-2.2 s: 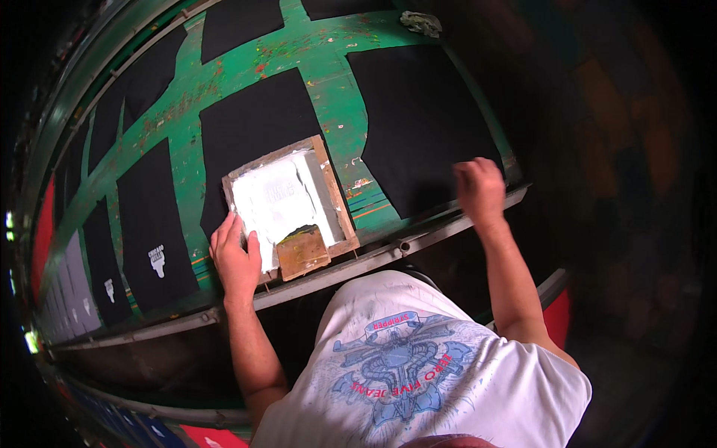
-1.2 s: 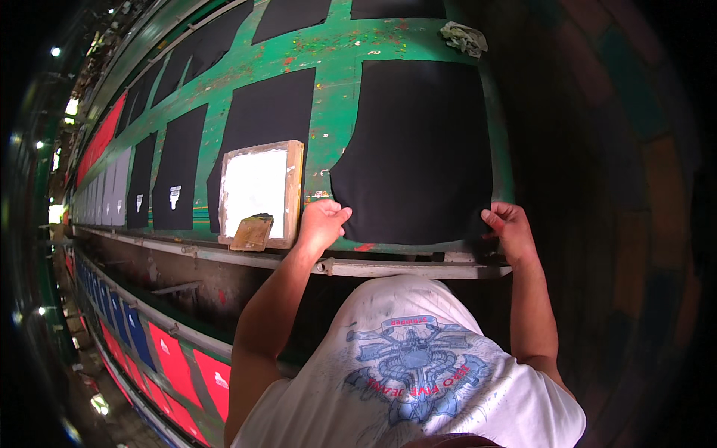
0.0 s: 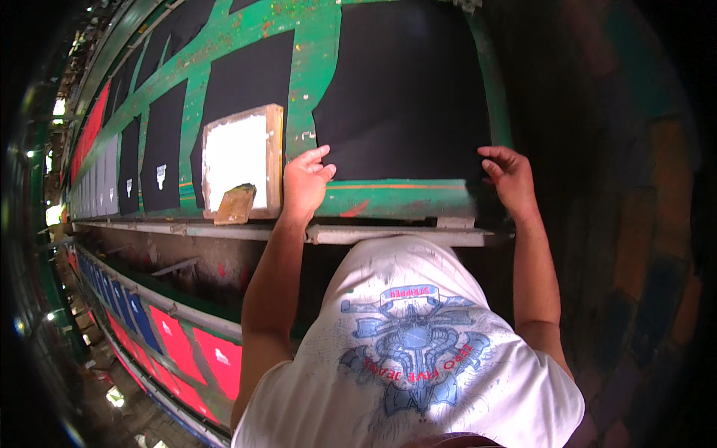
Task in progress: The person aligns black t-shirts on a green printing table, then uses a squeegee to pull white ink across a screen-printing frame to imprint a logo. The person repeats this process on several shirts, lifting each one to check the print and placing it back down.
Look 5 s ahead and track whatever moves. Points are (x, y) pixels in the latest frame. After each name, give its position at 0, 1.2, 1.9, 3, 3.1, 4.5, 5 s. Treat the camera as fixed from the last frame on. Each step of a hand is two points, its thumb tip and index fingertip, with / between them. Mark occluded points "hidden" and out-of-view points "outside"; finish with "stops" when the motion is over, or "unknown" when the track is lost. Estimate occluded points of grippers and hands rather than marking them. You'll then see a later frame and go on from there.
wooden screen-printing frame: (242, 162) (242, 162) (242, 162) (267, 163) (264, 163) (255, 149) (269, 146)
wooden squeegee: (235, 205) (235, 205) (235, 205) (264, 208) (261, 211) (260, 199) (247, 194)
black fabric panel: (403, 95) (407, 117) (260, 73) stops
left hand: (333, 165)/(326, 147) (336, 196)/(331, 166) (292, 181)/(290, 165) (229, 184)/(218, 166) (225, 186)/(214, 169) (239, 169)/(231, 157) (235, 169)/(230, 147)
right hand: (483, 161)/(479, 150) (485, 194)/(485, 186) (471, 166)/(474, 153) (240, 94)/(276, 97) (237, 88)/(272, 97) (274, 215)/(288, 180) (256, 212)/(242, 192)

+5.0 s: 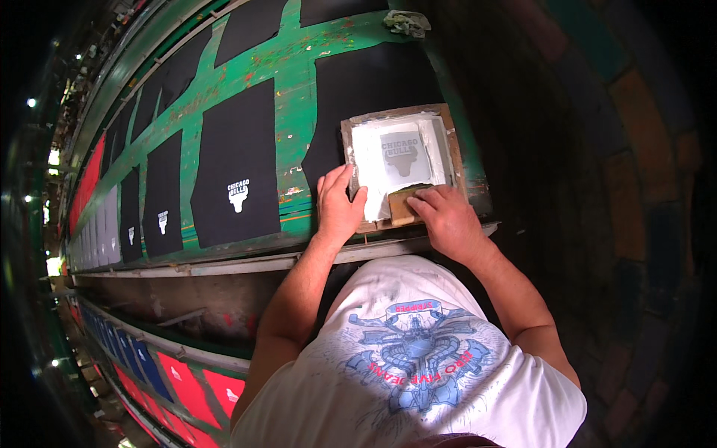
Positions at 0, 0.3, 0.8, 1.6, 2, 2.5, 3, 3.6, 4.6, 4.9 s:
wooden screen-printing frame: (403, 166) (406, 167) (411, 169) (405, 167) (403, 169) (405, 169) (407, 164) (414, 160) (510, 121) (514, 102)
wooden squeegee: (410, 205) (435, 150) (434, 126) (417, 203) (394, 136) (408, 203) (421, 205) (418, 210) (532, 160) (538, 138)
left hand: (361, 190)/(351, 167) (356, 188)/(359, 169) (366, 187)/(366, 177) (350, 188)/(354, 175) (349, 187)/(353, 176) (360, 186)/(353, 171) (369, 186)/(358, 166) (374, 182)/(366, 176) (486, 149)/(477, 140) (493, 128)/(485, 118)
right hand: (428, 219)/(415, 200) (444, 164)/(444, 155) (434, 137)/(438, 130) (442, 200)/(426, 193) (417, 139)/(395, 129) (430, 214)/(408, 198) (399, 120)/(401, 106) (388, 79)/(403, 93) (572, 127)/(543, 123) (565, 105)/(543, 101)

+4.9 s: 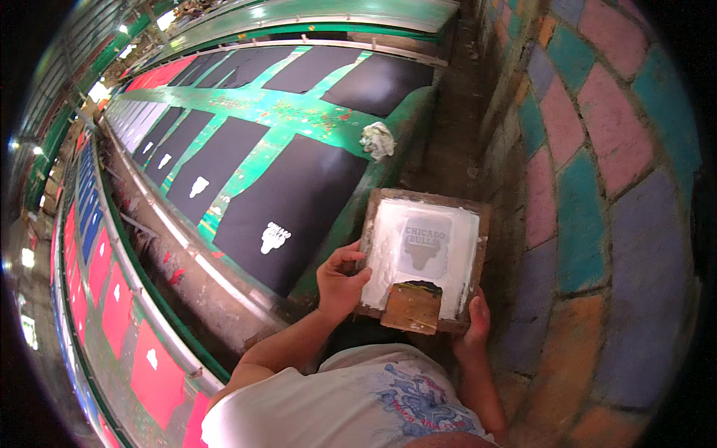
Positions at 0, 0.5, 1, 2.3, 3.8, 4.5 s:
wooden screen-printing frame: (423, 261) (442, 153) (437, 90) (409, 17) (321, 34) (313, 52)
wooden squeegee: (411, 308) (447, 194) (454, 118) (425, 30) (332, 36) (326, 50)
left hand: (368, 270)/(362, 256) (400, 168)/(394, 157) (407, 98)/(397, 91) (392, 99)/(372, 93) (412, 47)/(418, 57) (420, 60)/(417, 58)
right hand: (477, 296)/(466, 278) (493, 171)/(484, 170) (480, 110)/(476, 107) (443, 21)/(434, 23) (336, 22)/(326, 27) (322, 35)/(314, 43)

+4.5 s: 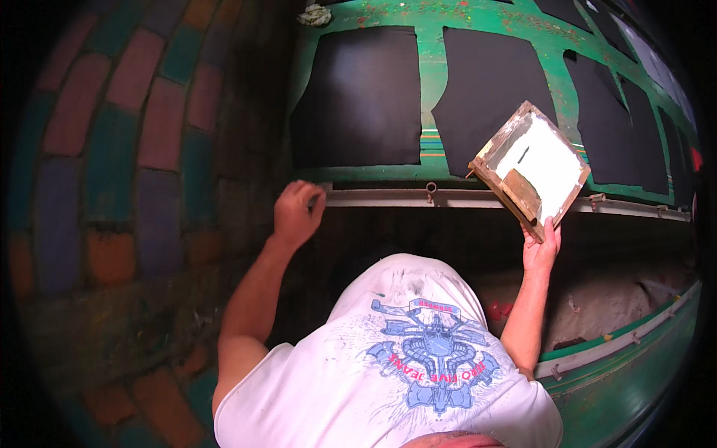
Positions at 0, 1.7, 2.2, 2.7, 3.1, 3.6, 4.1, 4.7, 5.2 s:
black fabric panel: (361, 99) (364, 103) (364, 102) (358, 89) (359, 87) (347, 22) (339, 65) (354, 96) (357, 101)
left hand: (320, 198)/(321, 191) (309, 159)/(316, 154) (309, 161)/(314, 151) (307, 146)/(309, 136) (310, 134)/(313, 124) (260, 50)/(260, 38) (265, 105)/(271, 93) (306, 144)/(304, 131) (301, 143)/(299, 130)
right hand: (552, 217)/(552, 205) (428, 149)/(432, 149) (419, 157)/(424, 149) (403, 179)/(404, 150) (425, 156)/(421, 151) (425, 9)/outside (416, 83)/(408, 69) (407, 117)/(411, 121) (406, 133)/(407, 134)

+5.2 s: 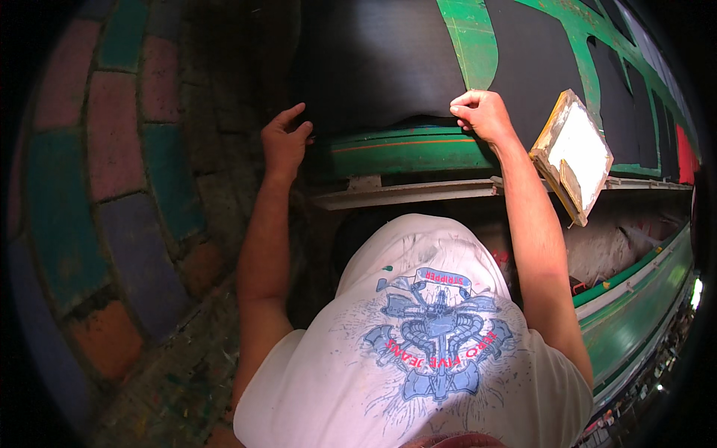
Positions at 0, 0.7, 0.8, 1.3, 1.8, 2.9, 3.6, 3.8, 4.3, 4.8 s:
wooden screen-printing frame: (574, 156) (574, 156) (574, 156) (574, 156) (569, 148) (547, 118) (381, 108) (382, 112) (393, 111) (393, 114)
wooden squeegee: (570, 185) (570, 185) (570, 185) (570, 185) (567, 181) (546, 180) (394, 161) (395, 162) (395, 150) (398, 158)
black fabric panel: (379, 65) (378, 85) (378, 84) (374, 77) (361, 28) stops
left hand: (310, 123)/(304, 105) (311, 157)/(303, 136) (310, 159)/(303, 137) (319, 148)/(306, 116) (431, 129)/(425, 93) (504, 124)/(509, 84) (336, 140)/(315, 111) (336, 140)/(318, 111) (341, 136)/(325, 107) (340, 134)/(337, 113)
right hand: (451, 109)/(451, 110) (454, 146)/(454, 141) (453, 146)/(453, 142) (449, 148)/(452, 144) (588, 184)/(596, 176) (580, 202)/(589, 164) (441, 154)/(450, 128) (441, 158)/(451, 131) (420, 167)/(402, 151) (425, 168)/(403, 150)

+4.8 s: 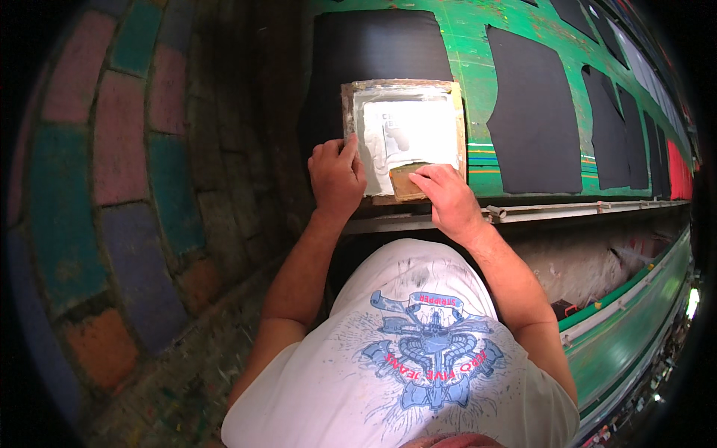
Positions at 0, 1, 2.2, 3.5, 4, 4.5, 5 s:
wooden squeegee: (410, 181) (403, 155) (409, 186) stops
black fabric panel: (534, 112) (534, 112) (533, 117) (532, 84) (522, 107) (525, 112) (536, 106)
left hand: (356, 157)/(355, 137) (354, 160)/(355, 139) (508, 193)/(511, 185) (493, 102)/(490, 91) (467, 165)/(460, 146) (472, 174)/(466, 152) (541, 148)/(537, 117)
right hand: (434, 192)/(416, 174) (428, 167)/(405, 151) (563, 180)/(569, 182) (582, 122)/(579, 111) (562, 168)/(560, 165) (562, 171)/(562, 169) (571, 170)/(572, 169)

